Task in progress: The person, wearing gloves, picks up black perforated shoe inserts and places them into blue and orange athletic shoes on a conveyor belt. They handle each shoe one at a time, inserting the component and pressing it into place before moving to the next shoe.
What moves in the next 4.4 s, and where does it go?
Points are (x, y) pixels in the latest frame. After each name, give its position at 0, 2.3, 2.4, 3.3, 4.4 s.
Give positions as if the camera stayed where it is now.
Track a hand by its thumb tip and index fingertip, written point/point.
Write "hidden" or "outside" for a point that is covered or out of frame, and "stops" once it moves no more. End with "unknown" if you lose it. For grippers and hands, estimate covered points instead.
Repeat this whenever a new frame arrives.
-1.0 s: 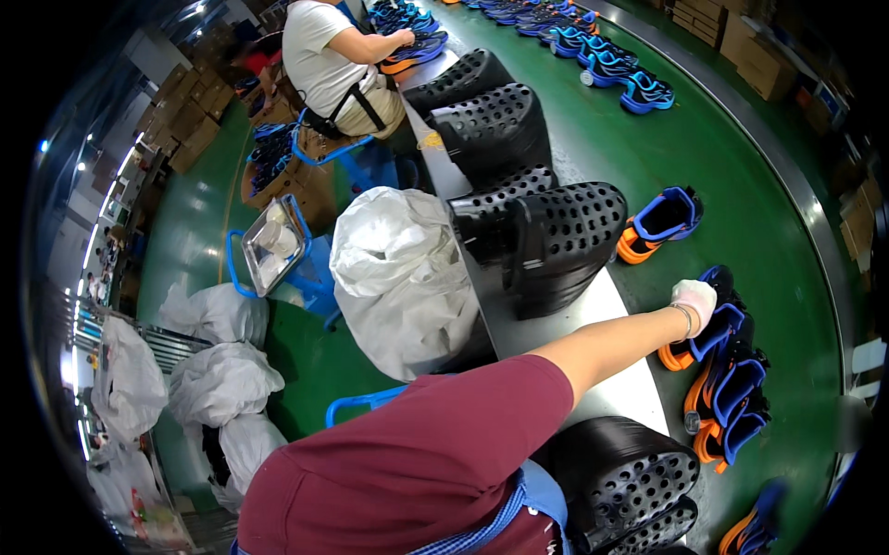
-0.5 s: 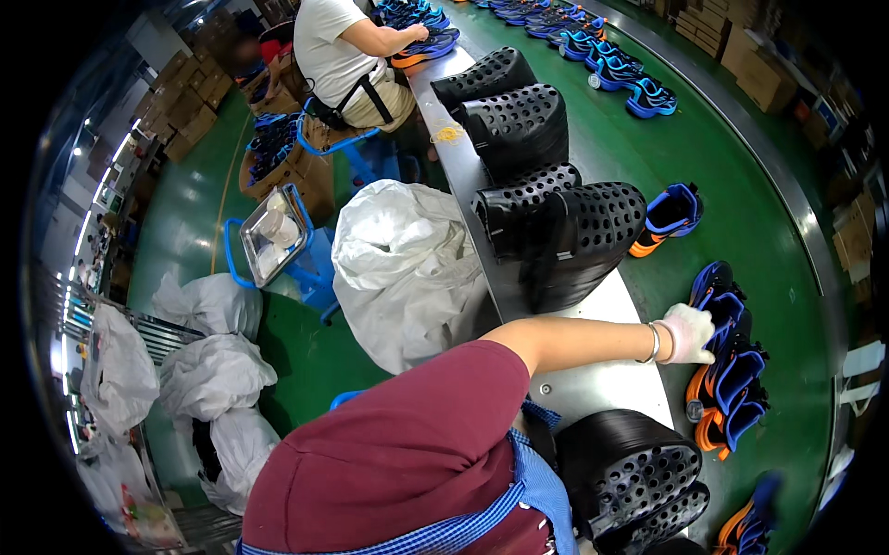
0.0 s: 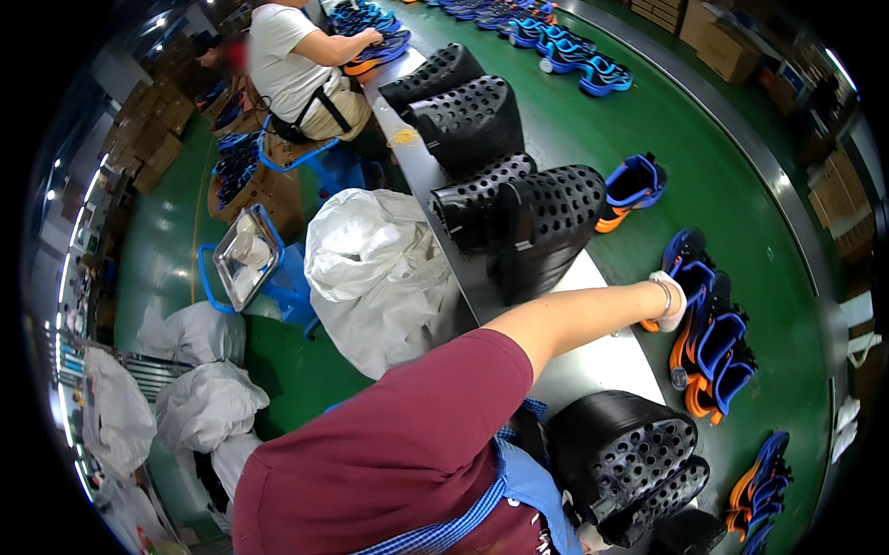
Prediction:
blue and orange athletic shoe: (683, 275) (646, 220) stops
blue and orange athletic shoe with tag: (706, 337) (699, 314) (698, 311) (691, 296) (688, 288)
black perforated shoe insert: hidden outside outside (744, 350) (709, 343)
left hand: (653, 320)/(647, 316) (687, 353)/(678, 338) (691, 350)/(679, 339) (764, 330)/(765, 335) (681, 355)/(681, 343)
right hand: (613, 491)/(620, 491) outside outside (745, 402)/(764, 373) (721, 357)/(730, 370)

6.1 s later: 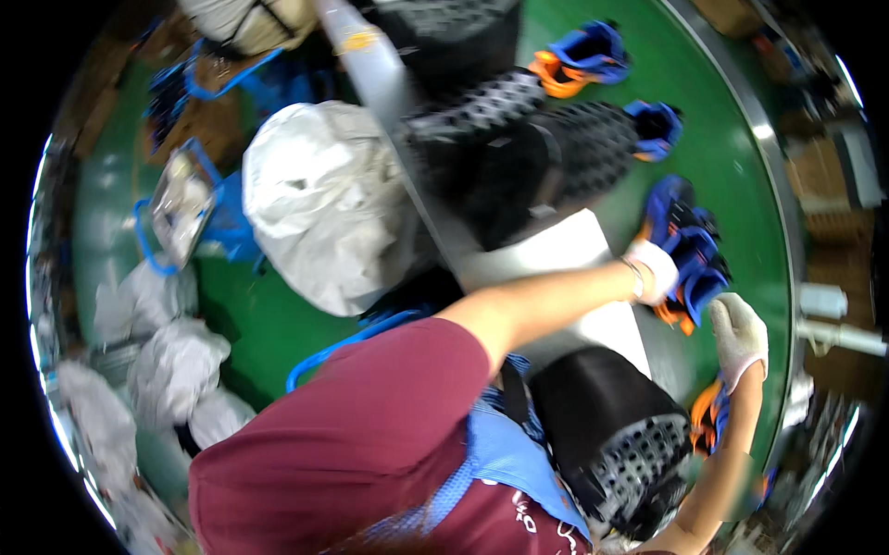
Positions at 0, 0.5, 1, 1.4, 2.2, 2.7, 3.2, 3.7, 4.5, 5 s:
blue and orange athletic shoe with tag: (674, 233) (674, 226) (667, 198) (683, 188) stops
blue and orange athletic shoe: (699, 284) (699, 284) (699, 284) (699, 284) (699, 284) (699, 284) (699, 284) (700, 269) (684, 257) (683, 256)
black perforated shoe insert: hidden hidden hidden (654, 524) (684, 536) (735, 376) (707, 349) (707, 315) hidden hidden
left hand: (656, 291)/(651, 284) (644, 264)/(650, 247) (643, 215)/(652, 186) (659, 282)/(676, 257) (672, 315)/(688, 296) (752, 364)/(748, 375) (698, 359)/(677, 345) (673, 331)/(675, 320) (675, 328)/(664, 320) (672, 326)/(658, 312)
right hand: (715, 307)/(715, 307) (685, 531)/(682, 527) (656, 544)/(661, 541) (642, 534)/(648, 541) (663, 544)/(669, 553) (720, 429)/(746, 415) (716, 385)/(707, 390) (729, 318)/(727, 337) (688, 285)/(685, 281) (694, 280)/(692, 282)

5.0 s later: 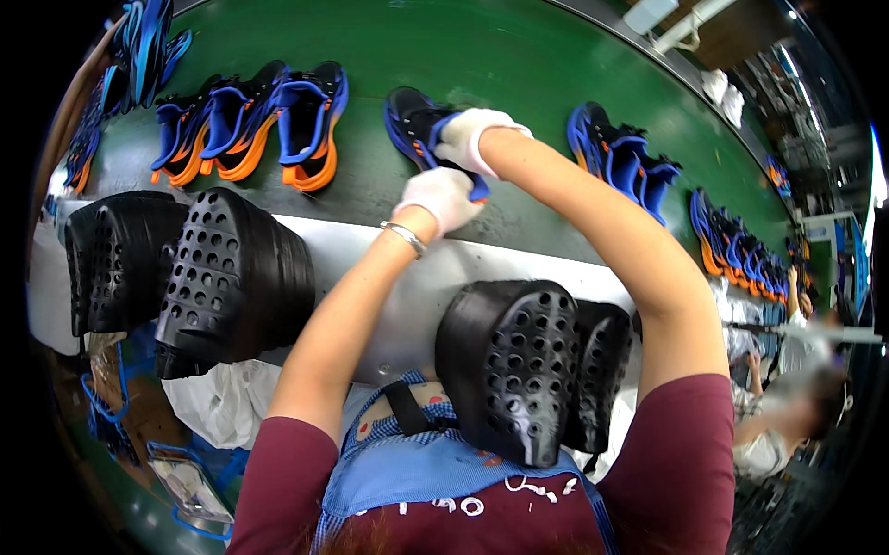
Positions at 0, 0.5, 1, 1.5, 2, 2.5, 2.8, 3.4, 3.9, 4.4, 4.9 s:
blue and orange athletic shoe: (428, 139) (410, 147) stops
blue and orange athletic shoe with tag: (603, 147) (603, 147) (603, 147) (603, 147) (562, 149) (501, 141) (501, 141) (501, 141) (506, 148) (500, 155) (500, 147)
black perforated shoe insert: hidden hidden (688, 308) (688, 308) (699, 315) (712, 277) (607, 209) (557, 192) hidden hidden hidden
left hand: (481, 197)/(461, 200) (418, 249)/(422, 206) (460, 325)/(473, 317) (566, 223)/(567, 186) (581, 201)/(574, 183) (609, 213)/(591, 183) (613, 164)/(644, 182) (548, 209)/(533, 199) (547, 224)/(535, 212) (537, 228)/(522, 222) (543, 221)/(517, 213)
right hand: (441, 150)/(454, 147) (689, 298)/(685, 289) (685, 331)/(702, 320) (686, 334)/(701, 325) (689, 341)/(706, 338) (709, 323)/(732, 304) (663, 277)/(662, 220) (590, 222)/(599, 220) (537, 173)/(553, 174) (532, 186)/(537, 188) (585, 194)/(580, 168)

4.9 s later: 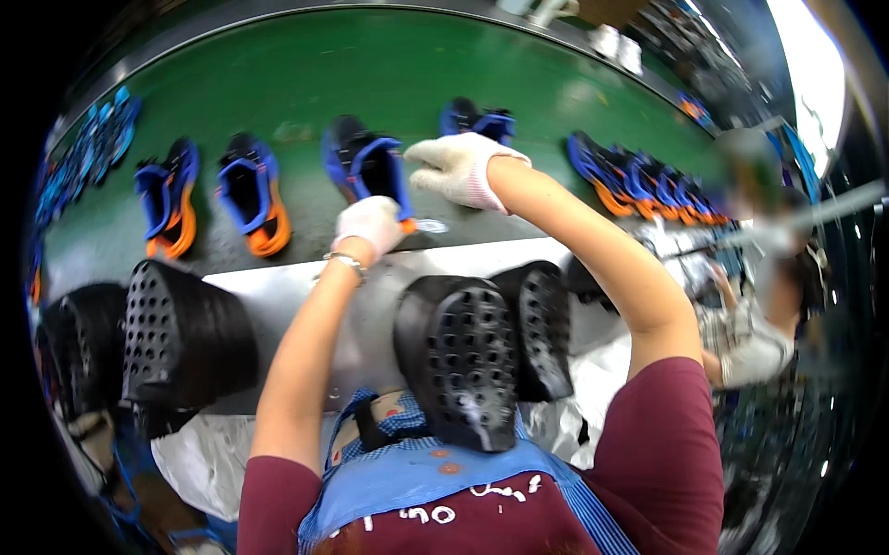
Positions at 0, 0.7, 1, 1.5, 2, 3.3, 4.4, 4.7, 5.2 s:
blue and orange athletic shoe with tag: (367, 166) (305, 170) (285, 169) stops
blue and orange athletic shoe: (476, 125) (476, 125) (476, 125) (463, 152) (450, 180) (394, 155) (386, 163) (375, 169) (364, 172)
blue and orange athletic shoe with tag: (599, 172) (599, 172) (599, 172) (599, 172) (599, 172) (599, 172) (599, 172) (599, 172) (564, 164)
blue and orange athletic shoe: hidden (624, 176) (624, 176) (624, 176) (624, 176) (624, 176) (624, 176) (624, 176) (594, 169)
black perforated shoe insert: hidden (642, 265) (642, 265) (654, 264) (581, 197) (426, 167) hidden hidden hidden
left hand: (413, 220)/(391, 222) (329, 199)/(313, 178) (380, 201)/(385, 159) (449, 191)/(458, 168) (455, 200)/(452, 168) (432, 213)/(427, 205) (421, 217)/(406, 219) (394, 214)/(377, 205) (387, 221)/(369, 214)
right hand: (418, 182)/(418, 160) (644, 285)/(659, 273) (641, 286)/(658, 276) (655, 291)/(672, 281) (601, 232)/(620, 205) (438, 157)/(461, 157) (386, 152)/(396, 162) (535, 133)/(538, 136) (597, 171)/(603, 166)

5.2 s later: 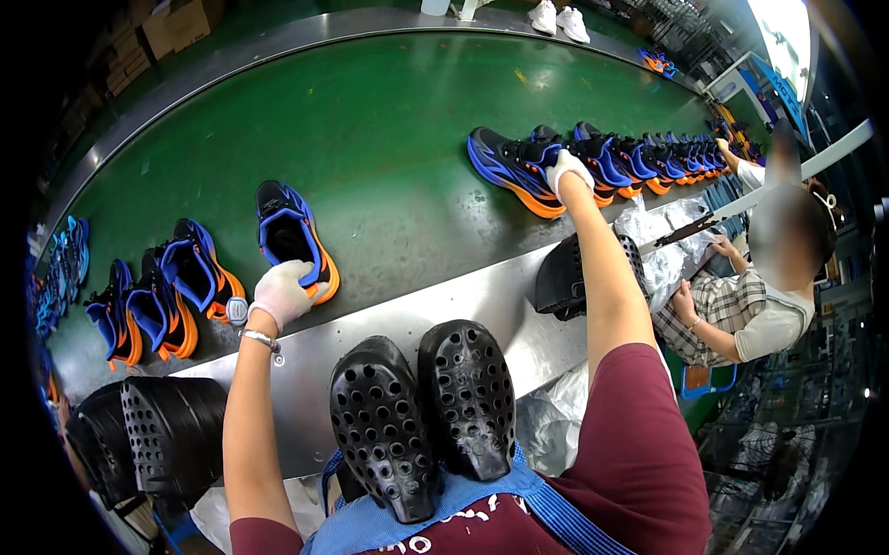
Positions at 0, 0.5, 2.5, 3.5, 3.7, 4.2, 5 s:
blue and orange athletic shoe: (294, 241) (288, 245) (259, 260) (220, 270) stops
blue and orange athletic shoe with tag: (515, 171) (536, 177) (329, 204) (329, 204) (329, 204) (333, 214) (329, 217)
blue and orange athletic shoe: (560, 162) (568, 163) (387, 192) stops
black perforated shoe insert: hidden hidden (587, 266) (311, 265) (317, 250) (374, 225) hidden
left hand: (325, 286)/(310, 281) (316, 292)/(302, 281) (288, 287)/(275, 262) (263, 221)/(267, 207) (271, 213)/(284, 203) (382, 258)/(375, 249) (386, 267)/(377, 261)
right hand: (553, 169)/(561, 160) (578, 176)/(585, 174) (591, 291)/(604, 268) (338, 307)/(353, 283) (340, 279)/(355, 268) (394, 224)/(420, 211) (320, 201)/(350, 206)

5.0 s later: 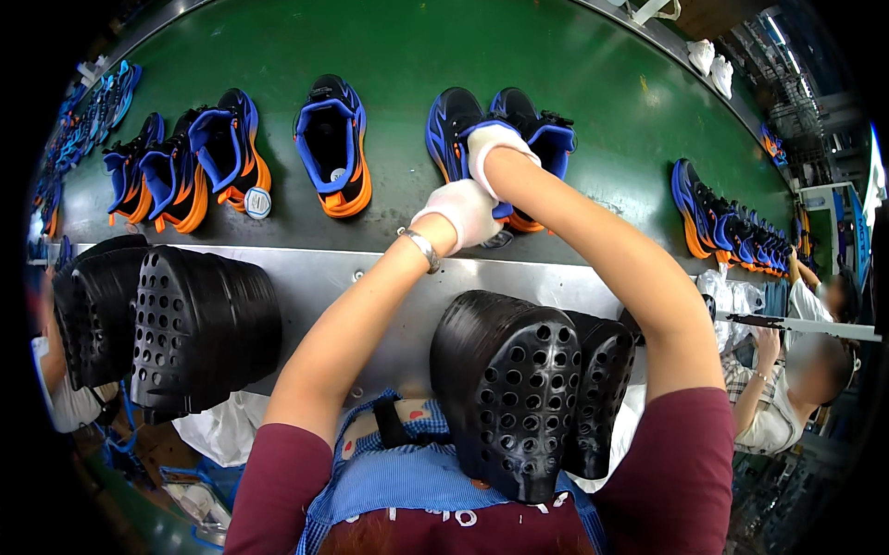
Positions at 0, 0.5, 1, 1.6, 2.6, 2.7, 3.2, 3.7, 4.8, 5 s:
blue and orange athletic shoe with tag: (460, 146) (456, 144) (462, 151) (423, 144) (376, 140) stops
blue and orange athletic shoe: (533, 144) (533, 144) (533, 144) (533, 144) (533, 144) (533, 144) (533, 144) (473, 142) (450, 141) (452, 140)
black perforated shoe insert: (698, 316) (698, 316) (698, 316) (698, 316) (705, 276) (640, 250) (560, 231) (562, 209) hidden hidden
left hand: (500, 223)/(488, 211) (497, 221)/(478, 214) (483, 217)/(463, 207) (422, 198)/(417, 169) (589, 227)/(580, 182) (612, 246)/(618, 199) (570, 220)/(597, 231) (529, 230)/(520, 196) (488, 209)/(477, 206) (487, 205)/(479, 207)
right hand: (455, 124)/(476, 142) (477, 149)/(484, 151) (693, 231)/(688, 217) (693, 331)/(711, 326) (695, 321)/(722, 288) (659, 328)/(686, 277) (598, 299)/(622, 272) (590, 231)/(604, 235) (450, 138)/(464, 144) (453, 138)/(465, 142)

